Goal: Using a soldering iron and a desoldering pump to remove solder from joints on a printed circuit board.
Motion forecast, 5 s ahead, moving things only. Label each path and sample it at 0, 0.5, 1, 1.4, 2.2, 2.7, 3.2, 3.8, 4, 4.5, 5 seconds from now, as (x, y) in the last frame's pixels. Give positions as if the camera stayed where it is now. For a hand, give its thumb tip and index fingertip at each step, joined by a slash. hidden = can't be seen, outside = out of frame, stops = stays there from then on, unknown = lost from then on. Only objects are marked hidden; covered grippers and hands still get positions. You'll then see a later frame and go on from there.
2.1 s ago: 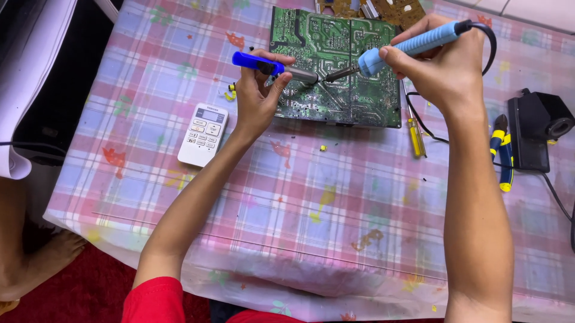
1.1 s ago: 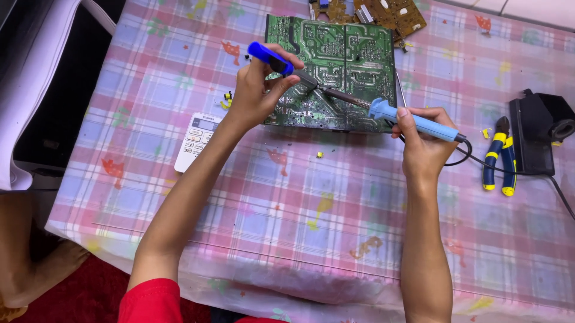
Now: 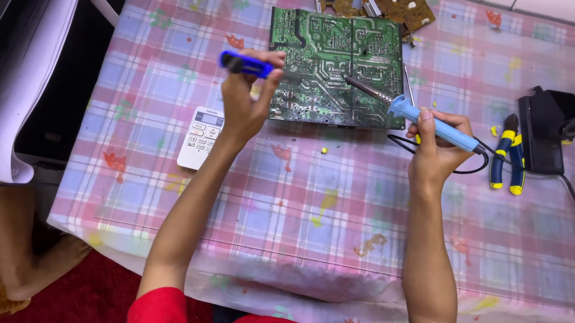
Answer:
light blue soldering iron: (415, 115) (400, 117) (401, 98) (380, 48) (370, 39) (370, 38) (365, 49) (391, 68) (397, 77) (401, 87) (461, 103)
blue and silver desoldering pump: (256, 68) (222, 71) (219, 86) (219, 90) (214, 75) (219, 76) (250, 73) (281, 67) (279, 68) (290, 62) (340, 39)
left hand: (281, 72)/(273, 61) (237, 68)/(231, 57) (204, 89)/(229, 101) (214, 77)/(229, 96) (216, 78)/(201, 79) (237, 76)/(211, 67) (267, 84)/(257, 64) (296, 79)/(284, 58) (293, 77)/(283, 60) (302, 74)/(292, 53) (336, 65)/(343, 32)
right hand: (426, 111)/(432, 119) (411, 112)/(418, 119) (404, 89)/(414, 98) (368, 52)/(383, 48) (360, 39)/(373, 34) (358, 38)/(374, 34) (353, 51)/(369, 46) (381, 65)/(397, 65) (390, 73)/(405, 73) (397, 81)/(410, 84) (474, 95)/(481, 103)

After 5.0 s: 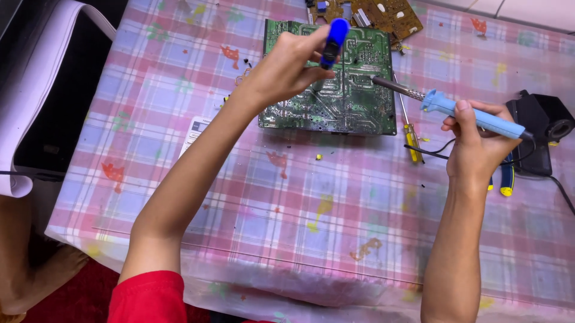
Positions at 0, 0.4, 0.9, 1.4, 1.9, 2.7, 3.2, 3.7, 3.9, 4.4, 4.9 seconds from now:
light blue soldering iron: (449, 108) (437, 118) (411, 117) (392, 120) (394, 120) (392, 123) (420, 116) outside outside outside (570, 162)
blue and silver desoldering pump: (332, 48) (338, 40) (207, 89) (220, 129) (210, 108) (220, 106) (223, 104) (220, 103) (213, 103) (207, 101) (218, 92)
left hand: (329, 73)/(335, 42) (340, 68)/(341, 29) (224, 91)/(218, 85) (223, 131)/(229, 136) (212, 114)/(192, 112) (197, 86)/(206, 79) (201, 86)/(207, 85) (197, 83)/(203, 89) (191, 82)/(198, 90) (185, 85)/(190, 87) (199, 85)/(197, 85)
right hand: (462, 99)/(469, 107) (448, 110)/(456, 116) (427, 116)/(431, 120) (414, 122)/(420, 125) (415, 121)/(420, 125) (414, 122)/(420, 125) (451, 121)/(446, 127) outside outside (571, 178)/(574, 189) (416, 145)/(425, 133)

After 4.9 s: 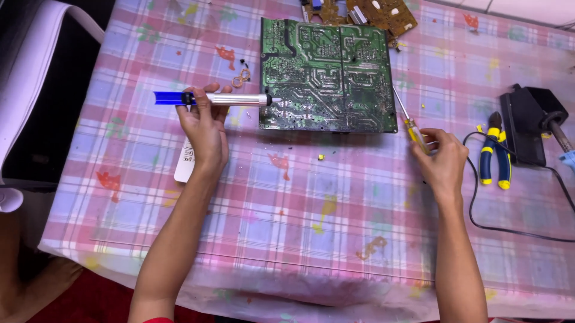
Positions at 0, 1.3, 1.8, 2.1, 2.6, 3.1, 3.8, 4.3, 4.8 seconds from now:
blue and silver desoldering pump: (216, 99) (212, 99) (213, 99) (213, 98) (213, 98) (204, 97) stops
yellow-handled screwdriver: (409, 122) (339, 79) (336, 78) (336, 77) (336, 79) (337, 79) (328, 80) (328, 82) (323, 80)
left hand: (196, 92)/(194, 91) (206, 90)/(197, 90) (207, 90)/(198, 90) (206, 89)/(198, 91) (206, 88)/(197, 91) (191, 85)/(182, 85) (199, 85)/(191, 89) stops
right hand: (415, 144)/(424, 132) (371, 81)/(375, 85) (367, 84)/(371, 85) (365, 84)/(370, 85) (363, 87)/(368, 89) (363, 87)/(368, 88) (358, 90)/(362, 90) stops

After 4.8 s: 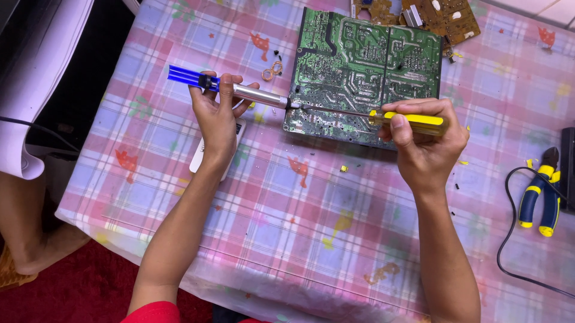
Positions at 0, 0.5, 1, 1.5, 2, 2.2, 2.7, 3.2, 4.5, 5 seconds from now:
right hand: (398, 114)/(405, 114) (397, 115)/(404, 116) (391, 118)/(398, 118) (386, 118)/(395, 120) (399, 114)/(407, 115) (394, 115)/(402, 116) (390, 117)/(397, 118) (395, 115)/(403, 117) (398, 120)/(405, 120) (401, 119)/(407, 121)

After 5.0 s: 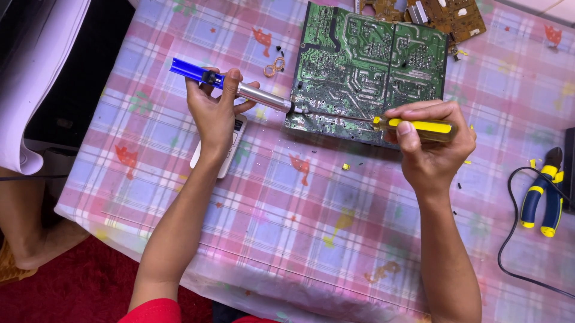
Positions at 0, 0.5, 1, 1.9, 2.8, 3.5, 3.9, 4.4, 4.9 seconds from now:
blue and silver desoldering pump: (235, 88) (235, 88) (235, 88) (235, 88) (236, 88) (253, 89) (249, 87) (235, 99) (220, 112)
yellow-handled screwdriver: (377, 121) (380, 119) (383, 115) (378, 119) (381, 117) (419, 115) (421, 114) (421, 116) (417, 119)
left hand: (234, 70)/(217, 76) (233, 69)/(218, 75) (233, 70)/(218, 76) (233, 71)/(219, 76) (233, 71)/(218, 76) (230, 72)/(229, 74) (228, 73)/(225, 75) (232, 91)/(236, 78) (207, 97)/(209, 97)
right hand: (406, 117)/(412, 119) (408, 114)/(414, 116) (414, 107)/(420, 113) (403, 114)/(410, 118) (409, 113)/(417, 116) (460, 110)/(466, 116) stops

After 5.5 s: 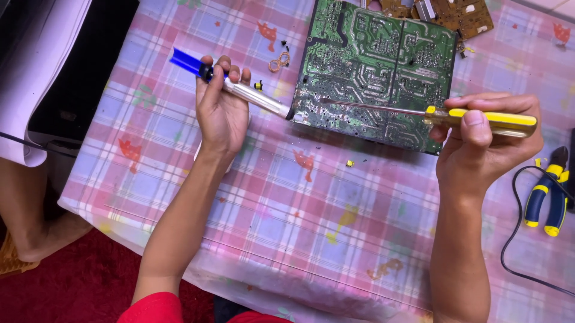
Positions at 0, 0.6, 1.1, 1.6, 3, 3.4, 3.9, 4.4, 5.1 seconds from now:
blue and silver desoldering pump: (235, 88) (247, 89) (247, 89) (245, 88) (245, 88) (243, 90) (243, 89) (242, 90) (249, 91)
yellow-handled screwdriver: (430, 114) (399, 115) (396, 115) (388, 120) (392, 117) (387, 119) (381, 122) (379, 123) (385, 118)
left hand: (220, 71)/(210, 62) (234, 73)/(225, 71) (235, 74)/(225, 71) (237, 74)/(225, 70) (235, 74)/(224, 70) (237, 75)/(224, 71) (236, 76)/(223, 71) (236, 76)/(222, 73) (233, 74)/(226, 75)
right hand: (473, 107)/(480, 110) (432, 106)/(440, 114) (427, 106)/(436, 114) (416, 114)/(421, 117) (421, 109)/(430, 116) (414, 111)/(421, 118) (407, 115)/(414, 122) (402, 117)/(410, 123) (411, 113)/(420, 119)

